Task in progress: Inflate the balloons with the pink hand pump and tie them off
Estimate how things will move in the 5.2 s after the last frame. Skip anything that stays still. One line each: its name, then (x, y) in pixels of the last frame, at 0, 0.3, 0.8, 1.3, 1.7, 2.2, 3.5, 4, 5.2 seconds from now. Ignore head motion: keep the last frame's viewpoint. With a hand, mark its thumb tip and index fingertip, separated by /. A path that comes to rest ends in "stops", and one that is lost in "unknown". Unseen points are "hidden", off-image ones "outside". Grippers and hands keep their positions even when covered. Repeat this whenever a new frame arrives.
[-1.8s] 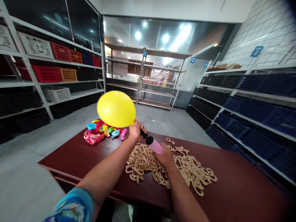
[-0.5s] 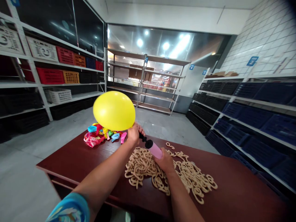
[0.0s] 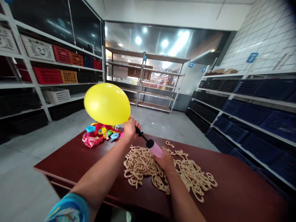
yellow balloon: (107, 104) (117, 113) (95, 96) (112, 113) (90, 94) hidden (76, 89) (115, 114) (104, 119)
left hand: (134, 115)/(133, 123) (140, 124)/(139, 132) (128, 109)/(127, 118) (137, 122)/(135, 130) (125, 108)/(123, 117) unknown
right hand: (156, 155)/(159, 151) (155, 154)/(158, 151) (156, 154)/(159, 150) (155, 155)/(158, 151) (155, 154)/(159, 151) (154, 155)/(157, 151) (156, 153)/(159, 148) (155, 155)/(158, 151) (150, 153)/(157, 140)

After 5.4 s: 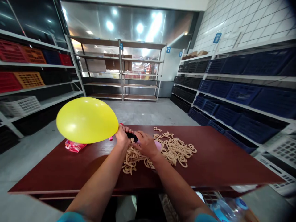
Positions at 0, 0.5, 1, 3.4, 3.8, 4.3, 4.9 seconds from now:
yellow balloon: (87, 120) (83, 119) (123, 116) (120, 115) (101, 119) (114, 117) (113, 123)
pink hand pump: (149, 142) (171, 150) (164, 152) stops
left hand: (124, 124)/(123, 130) (116, 127)/(115, 132) (130, 138)/(131, 140) (113, 134)/(111, 139) (105, 139)/(103, 142) (115, 139)/(115, 140) (119, 142)/(119, 144)
right hand: (134, 143)/(135, 132) (152, 140)/(154, 136) (125, 148)/(124, 141) unknown

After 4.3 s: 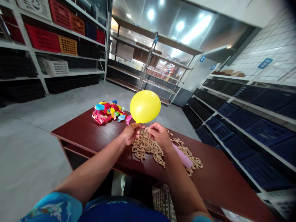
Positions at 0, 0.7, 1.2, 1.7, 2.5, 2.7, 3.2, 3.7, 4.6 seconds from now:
yellow balloon: (145, 107) (143, 112) (149, 113) (151, 116) (154, 111) (145, 112) (140, 117) (143, 117) (144, 116)
short beige rope piece: (147, 130) (144, 130) (144, 128) (140, 135) (141, 132) (140, 132) (141, 131) (144, 134) (144, 135)
left hand: (140, 125)/(139, 126) (144, 129)/(142, 131) (138, 130)/(139, 133) (142, 128)/(139, 131) (141, 128)/(139, 131) (138, 128)/(138, 133) (141, 131)/(141, 135) (144, 132)/(144, 136) unknown
right hand: (149, 129)/(150, 129) (148, 127)/(147, 127) (146, 125)/(147, 126) (149, 130)/(143, 131) (143, 133)/(142, 134) (143, 135)/(141, 135) (144, 131)/(143, 131) (146, 131)/(146, 133) (146, 132)/(144, 133)

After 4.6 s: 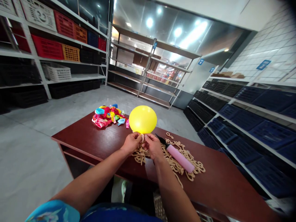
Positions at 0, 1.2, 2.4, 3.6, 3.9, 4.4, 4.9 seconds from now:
yellow balloon: (143, 120) (142, 121) hidden (151, 121) hidden hidden hidden
pink hand pump: (179, 158) (179, 158) (179, 158) (179, 158) (179, 158) (185, 158) (162, 150)
pink balloon: (128, 123) (128, 123) (128, 123) (145, 131) (143, 131) (134, 134) (131, 129)

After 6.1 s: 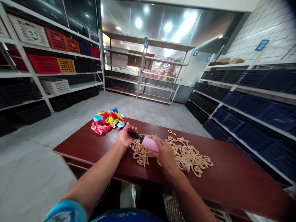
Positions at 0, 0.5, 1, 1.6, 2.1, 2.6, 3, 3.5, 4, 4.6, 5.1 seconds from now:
pink hand pump: (150, 143) (155, 135) (155, 136) (158, 136) (156, 136) (159, 136) (156, 136) (159, 136) (157, 135) (157, 136) (160, 134)
pink balloon: (125, 129) (129, 119) (129, 121) (113, 98) (127, 109) (113, 95) (127, 110) (111, 91) (120, 101) (121, 106) (96, 87)
left hand: (129, 123)/(130, 128) (136, 109)/(138, 118) (136, 114)/(139, 119) (127, 100)/(128, 106) (140, 111)/(144, 117) (130, 98)/(132, 104) (142, 112)/(144, 117) (129, 97)/(132, 103) (137, 106)/(139, 112) (139, 111)/(142, 116) (126, 94)/(127, 102)
right hand: (151, 150)/(154, 140) (157, 140)/(159, 135) (159, 141)/(159, 137) (160, 141)/(162, 137) (157, 142)/(160, 138) (159, 142)/(162, 138) (158, 142)/(160, 138) (160, 142)/(162, 138) (158, 141)/(161, 137) (158, 142)/(161, 139) (160, 140)/(162, 136)

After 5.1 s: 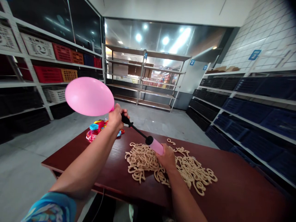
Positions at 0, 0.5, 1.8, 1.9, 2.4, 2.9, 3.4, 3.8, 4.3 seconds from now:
pink balloon: (90, 97) (120, 118) (88, 99) (92, 99) (112, 117) (100, 109) (99, 106) (101, 106) (96, 104)
left hand: (120, 103)/(122, 111) (139, 122)/(142, 128) (122, 107)/(123, 114) (123, 108)/(125, 115) (134, 122)/(136, 127) (127, 116)/(129, 123) stops

